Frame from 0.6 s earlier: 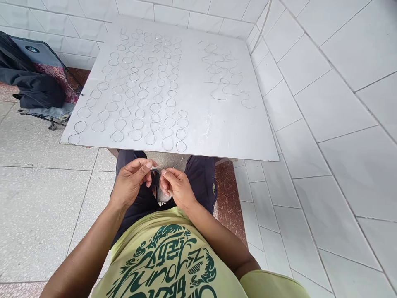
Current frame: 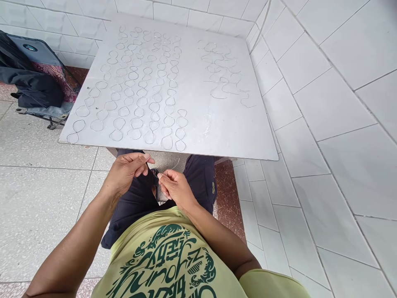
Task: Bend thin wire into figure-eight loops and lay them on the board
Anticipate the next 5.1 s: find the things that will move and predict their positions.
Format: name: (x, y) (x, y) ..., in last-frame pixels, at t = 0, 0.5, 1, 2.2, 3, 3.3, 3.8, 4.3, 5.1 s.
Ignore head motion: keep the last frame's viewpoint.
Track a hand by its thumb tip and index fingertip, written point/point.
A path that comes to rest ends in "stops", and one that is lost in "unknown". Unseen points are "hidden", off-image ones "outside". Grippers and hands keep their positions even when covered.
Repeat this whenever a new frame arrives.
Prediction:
thin wire piece: (163, 170) (162, 168) (165, 165) (163, 168) (161, 172) (162, 170) (162, 172) (160, 175) (173, 167)
left hand: (150, 154)/(154, 161) (148, 157)/(155, 158) (151, 148)/(158, 152) (164, 164)/(163, 159) (164, 166)/(164, 166) (153, 148)/(159, 152) (157, 154)/(158, 155) (157, 152)/(158, 155) (168, 163)/(168, 164)
right hand: (157, 173)/(161, 183) (163, 171)/(168, 180) (166, 167)/(170, 177) (159, 173)/(161, 183) (164, 170)/(163, 176) (168, 168)/(164, 174) (170, 169)/(163, 177) (168, 171)/(161, 179) (181, 164)/(170, 170)

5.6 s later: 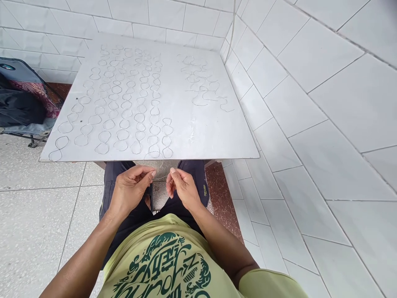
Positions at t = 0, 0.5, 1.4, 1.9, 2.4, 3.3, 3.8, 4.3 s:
thin wire piece: (162, 174) (162, 173) (164, 159) (204, 104) (220, 101) (214, 100) (212, 103) (212, 103)
thin wire piece: (167, 126) (167, 126) (167, 126) (167, 126) (167, 126) (167, 126) (166, 125) (176, 121)
left hand: (155, 174)/(157, 174) (155, 180)/(159, 180) (153, 165)/(153, 165) (133, 178)/(132, 177) unknown
right hand: (171, 169)/(168, 181) (170, 168)/(168, 181) (173, 160)/(170, 173) (209, 108)/(208, 115) (226, 108)/(226, 110) (222, 102)/(222, 104) (172, 130)/(177, 132) (180, 123)/(180, 125)

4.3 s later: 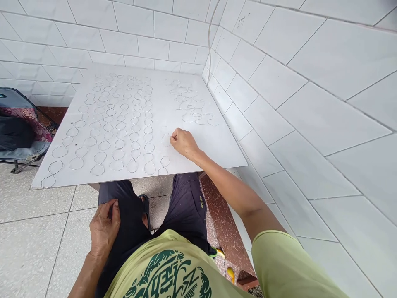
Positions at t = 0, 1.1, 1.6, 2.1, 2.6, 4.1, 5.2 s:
thin wire piece: (169, 138) (146, 180) (146, 184) (149, 183) (152, 189) (142, 189) (149, 195)
left hand: (118, 205)/(118, 202) (144, 185)/(146, 170) (146, 186)/(147, 190) (149, 188)/(153, 193) (150, 197)/(154, 199) (136, 189)/(139, 196) (133, 190)/(139, 177)
right hand: (173, 140)/(173, 142) (148, 183)/(151, 186) (150, 187)/(151, 192) (150, 184)/(155, 189) (153, 174)/(155, 192) (156, 181)/(150, 192) (149, 200)/(148, 205)

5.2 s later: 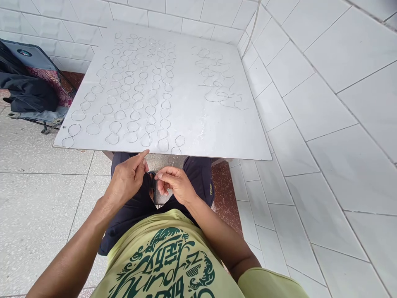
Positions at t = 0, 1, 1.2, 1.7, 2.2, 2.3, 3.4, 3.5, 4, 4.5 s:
thin wire piece: (159, 171) (155, 170) (155, 169) (152, 176) (151, 180) (151, 179) (154, 171) (154, 171) (153, 177) (159, 169)
left hand: (144, 162)/(150, 151) (140, 165)/(149, 159) (138, 167)/(146, 161) (143, 155)/(148, 154) (154, 167)/(153, 165) (155, 164)/(154, 164) (147, 152)/(146, 140) (147, 150)/(147, 142) (162, 155)/(159, 162) (148, 140)/(155, 147)

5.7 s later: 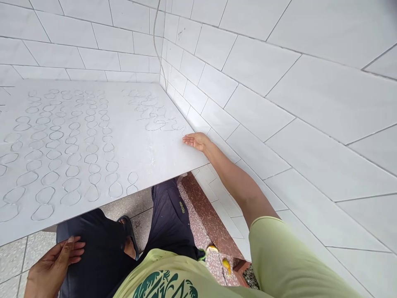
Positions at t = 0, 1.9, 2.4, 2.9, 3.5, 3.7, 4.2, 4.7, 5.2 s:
thin wire piece: (181, 132) (184, 132) (182, 133) (174, 141) (142, 200) (136, 204) (132, 202) (149, 197) (151, 200)
right hand: (186, 136)/(186, 135) (191, 139)/(188, 140) (187, 141)/(185, 141) (182, 151)/(179, 152) (148, 207)/(152, 209) (137, 215)/(147, 215) (138, 212)/(144, 210) (159, 189)/(160, 196) (159, 194)/(160, 198)

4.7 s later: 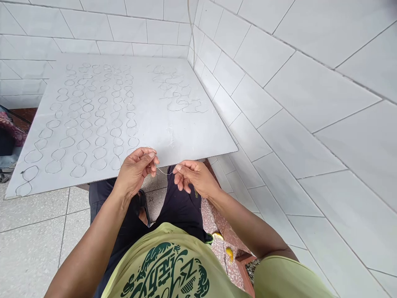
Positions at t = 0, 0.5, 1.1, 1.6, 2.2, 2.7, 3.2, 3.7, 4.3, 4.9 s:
thin wire piece: (164, 172) (166, 176) (192, 127) (208, 115) (207, 114) (207, 121) stops
thin wire figure-eight: (151, 158) (151, 158) (151, 158) (151, 158) (151, 158) (151, 158) (151, 161) (152, 175) (145, 180) (147, 184)
left hand: (157, 154)/(156, 155) (161, 154)/(161, 156) (158, 161)/(159, 160) (153, 179)/(155, 180) (155, 188)/(155, 188) (151, 199)/(153, 200) (150, 191)/(154, 194) (145, 184)/(149, 181) (141, 183)/(145, 182) (142, 190)/(146, 188)
right hand: (175, 167)/(175, 174) (174, 172)/(175, 176) (200, 136)/(199, 142) (214, 123)/(212, 125) (214, 122)/(213, 124) (189, 145)/(190, 149) (156, 154)/(157, 155) (158, 169)/(159, 171) (152, 183)/(152, 188) (153, 173)/(153, 187)

